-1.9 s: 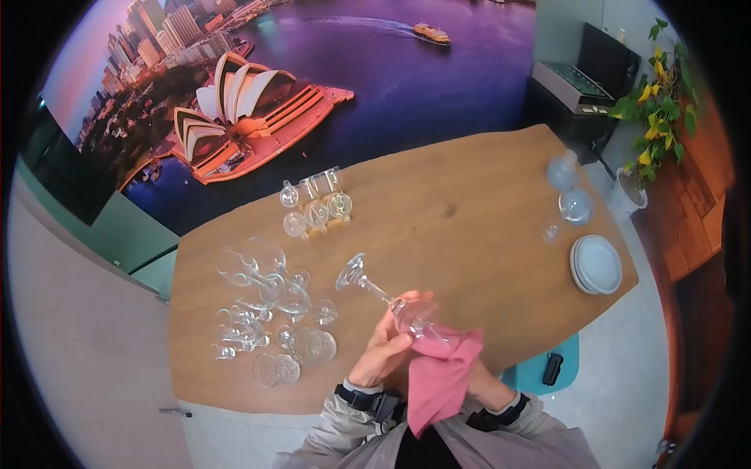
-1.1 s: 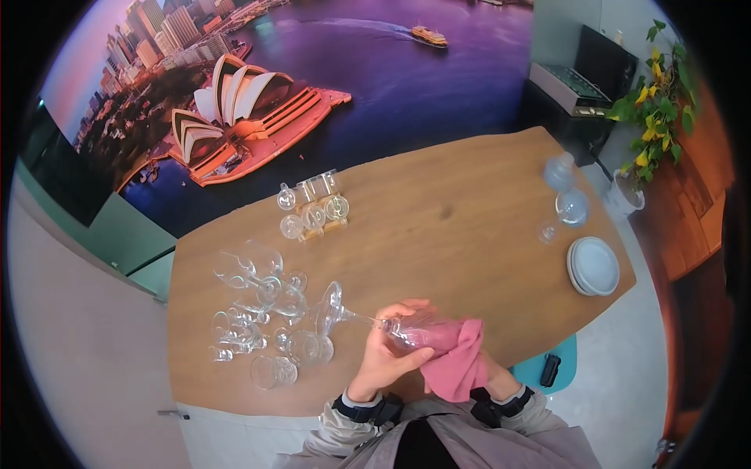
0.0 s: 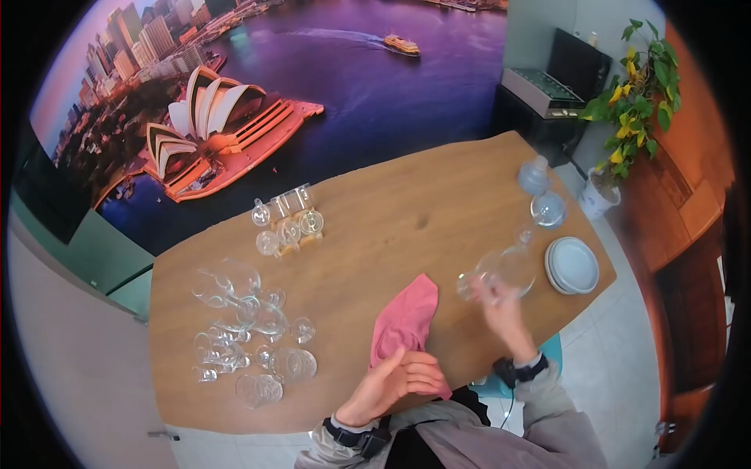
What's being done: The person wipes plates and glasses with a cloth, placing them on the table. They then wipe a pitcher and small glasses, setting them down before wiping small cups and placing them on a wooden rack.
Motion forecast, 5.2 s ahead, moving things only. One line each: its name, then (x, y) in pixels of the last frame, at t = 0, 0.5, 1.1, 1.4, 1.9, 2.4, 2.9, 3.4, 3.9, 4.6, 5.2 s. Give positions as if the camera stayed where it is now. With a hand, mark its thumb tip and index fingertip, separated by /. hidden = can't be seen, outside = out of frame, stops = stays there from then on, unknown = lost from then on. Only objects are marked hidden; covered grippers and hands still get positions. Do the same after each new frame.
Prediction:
pink cloth: (405, 322) (405, 322) (405, 322) (405, 322) (405, 322) (405, 322) (405, 322) (408, 333) (375, 308) (410, 345) (438, 312)
large wine glass: (501, 276) (519, 227) stops
large wine glass: (244, 281) (244, 281) (244, 281) (244, 281) (249, 276) (356, 245) (359, 319) (353, 308) (365, 310) (382, 308) (397, 321)
left hand: (396, 345)/(433, 361) (366, 358)/(378, 357) (356, 362)/(365, 360) (344, 371)/(352, 367) (350, 382)/(358, 376) (351, 373)/(356, 366) (376, 370)/(368, 352) (368, 361)/(371, 359) (377, 363)/(381, 369) (378, 370)/(388, 364) (391, 376)/(384, 379)
right hand: (478, 285)/(474, 282) (507, 238)/(505, 238) (502, 270)/(504, 263) (382, 292)/(378, 281) (260, 303)/(253, 292) (349, 267)/(348, 260) (354, 346)/(353, 345) (396, 347)/(388, 329) (373, 327)/(366, 312) (386, 323)/(372, 323) (407, 284)/(410, 289)

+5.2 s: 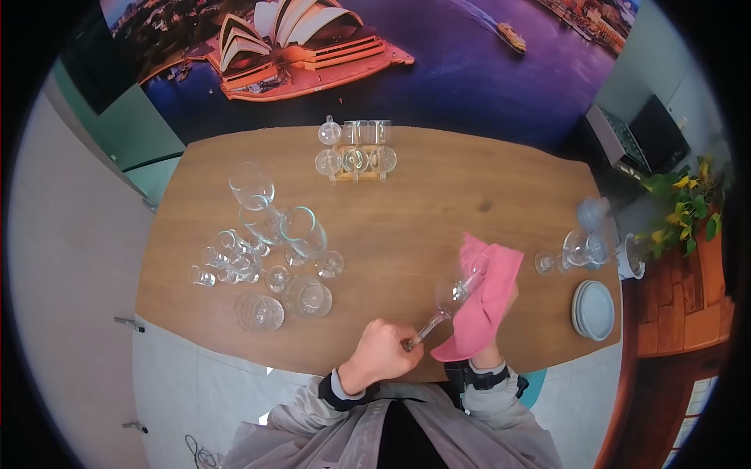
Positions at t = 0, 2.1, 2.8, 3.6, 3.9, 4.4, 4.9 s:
pink cloth: (483, 299) (455, 312) (431, 335) (508, 273) (510, 282) (481, 320) (478, 316)
large wine glass: (458, 293) (436, 281) (423, 296) (532, 251) (534, 254) (547, 245) (547, 244)
left hand: (418, 346)/(408, 346) (433, 324)/(438, 338) (451, 311)/(437, 270) (496, 291)/(486, 242) (552, 274)/(546, 219) (563, 261)/(556, 217) (507, 264)/(489, 224)
right hand: (480, 260)/(481, 266) (446, 322)/(433, 295) (436, 327)/(436, 304) (523, 268)/(525, 265) (525, 277)/(527, 263) (472, 359)/(477, 346) (460, 352)/(467, 339)

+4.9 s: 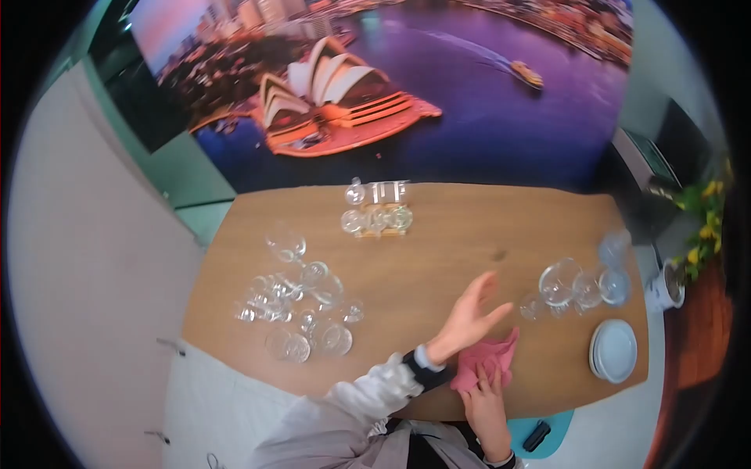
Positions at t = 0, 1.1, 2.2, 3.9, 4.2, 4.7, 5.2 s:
pink cloth: (486, 361) (440, 361) (461, 347) (488, 344) (485, 315) (498, 336) (497, 347)
large wine glass: (287, 249) (280, 245) (444, 317) (457, 363) (459, 342) (470, 358) (463, 369)
left hand: (504, 311)/(488, 274) (271, 254)/(270, 236) (423, 344)/(423, 328) (418, 395)/(423, 403) (430, 376)/(429, 370) (431, 387)/(442, 399) (423, 388)/(419, 409)
right hand: (461, 394)/(470, 382) (432, 379)/(438, 375) (436, 343)/(440, 322) (515, 336)/(504, 313) (471, 319)/(477, 303) (505, 322)/(500, 323) (513, 334)/(500, 331)

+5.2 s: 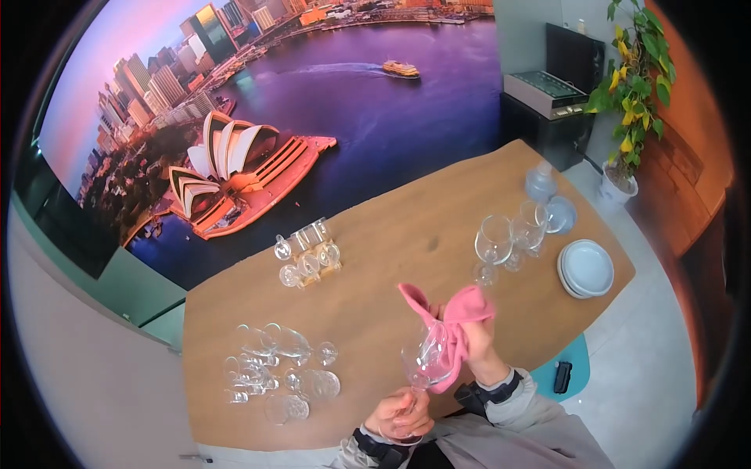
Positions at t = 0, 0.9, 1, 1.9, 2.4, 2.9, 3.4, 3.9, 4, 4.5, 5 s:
pink cloth: (449, 326) (432, 325) (433, 323) (518, 353) (522, 329) (455, 347) (436, 357) (446, 358) (451, 360) (424, 330) (390, 323)
large wine glass: (426, 359) (415, 352) (416, 349) (441, 262) (448, 258) stops
champagne flute: (297, 346) (297, 346) (297, 346) (297, 346) (297, 346) (297, 346) (297, 346) (297, 346) (297, 346) (308, 338) (381, 342)
left hand: (407, 391)/(414, 410) (406, 379)/(400, 377) (405, 376)/(399, 372) (449, 281)/(452, 273) (451, 283)/(445, 267) (355, 375)/(350, 367) (353, 390)/(337, 377) (348, 371)/(315, 362) (344, 369)/(310, 361) (345, 354)/(344, 352) (403, 379)/(405, 377)
right hand: (458, 308)/(446, 311) (426, 332)/(431, 331) (427, 331)/(433, 331) (552, 332)/(528, 326) (537, 320)/(537, 308) (484, 329)/(462, 321) (464, 336)/(440, 330) (477, 337)/(456, 334) (484, 337)/(462, 333) (467, 320)/(431, 307) (386, 313)/(389, 299)

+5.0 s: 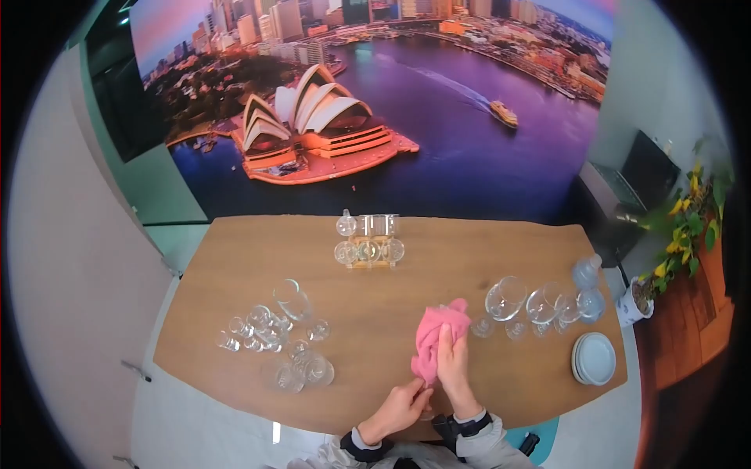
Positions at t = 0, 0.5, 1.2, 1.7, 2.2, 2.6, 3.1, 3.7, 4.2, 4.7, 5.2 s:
pink cloth: (439, 338) (441, 340) (427, 377) (449, 376) (468, 372) (470, 384) (474, 387) (462, 398) stops
champagne flute: (437, 352) (437, 362) (443, 339) (432, 354) (437, 378) (438, 373) (442, 373) (434, 370) (439, 377) (436, 373) (438, 371)
left hand: (428, 393)/(428, 391) (404, 397)/(413, 402) (403, 373)/(401, 351) (438, 375)/(428, 344) (440, 387)/(444, 354) (435, 386)/(445, 356) (436, 390)/(449, 359) (431, 389)/(453, 366) (436, 394)/(458, 371) (433, 391)/(446, 364) (432, 389)/(438, 364)
right hand: (443, 328)/(446, 316) (479, 322)/(440, 324) (426, 370)/(420, 369) (451, 376)/(444, 375) (473, 384)/(479, 362) (462, 404)/(467, 380) (457, 404)/(466, 382) (446, 416)/(445, 405) (453, 404)/(450, 394) (448, 399)/(448, 384) (443, 404)/(444, 405)

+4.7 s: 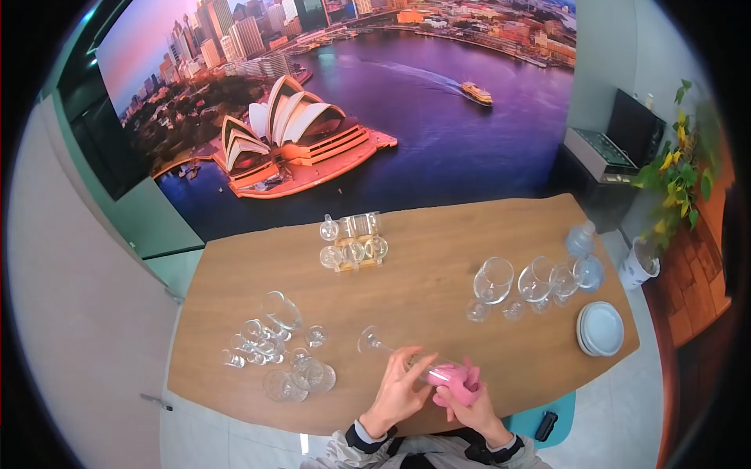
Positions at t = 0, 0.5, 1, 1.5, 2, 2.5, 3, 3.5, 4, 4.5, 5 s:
left hand: (429, 383)/(436, 355) (427, 381)/(428, 356) (419, 364)/(422, 354) (435, 352)/(425, 342) (423, 356)/(420, 342) stops
right hand: (443, 391)/(443, 375) (440, 395)/(442, 396) (444, 387)/(446, 378) (427, 400)/(433, 386) (433, 394)/(432, 402) (432, 396)/(434, 404) (433, 393)/(432, 403) (433, 393)/(431, 389) stops

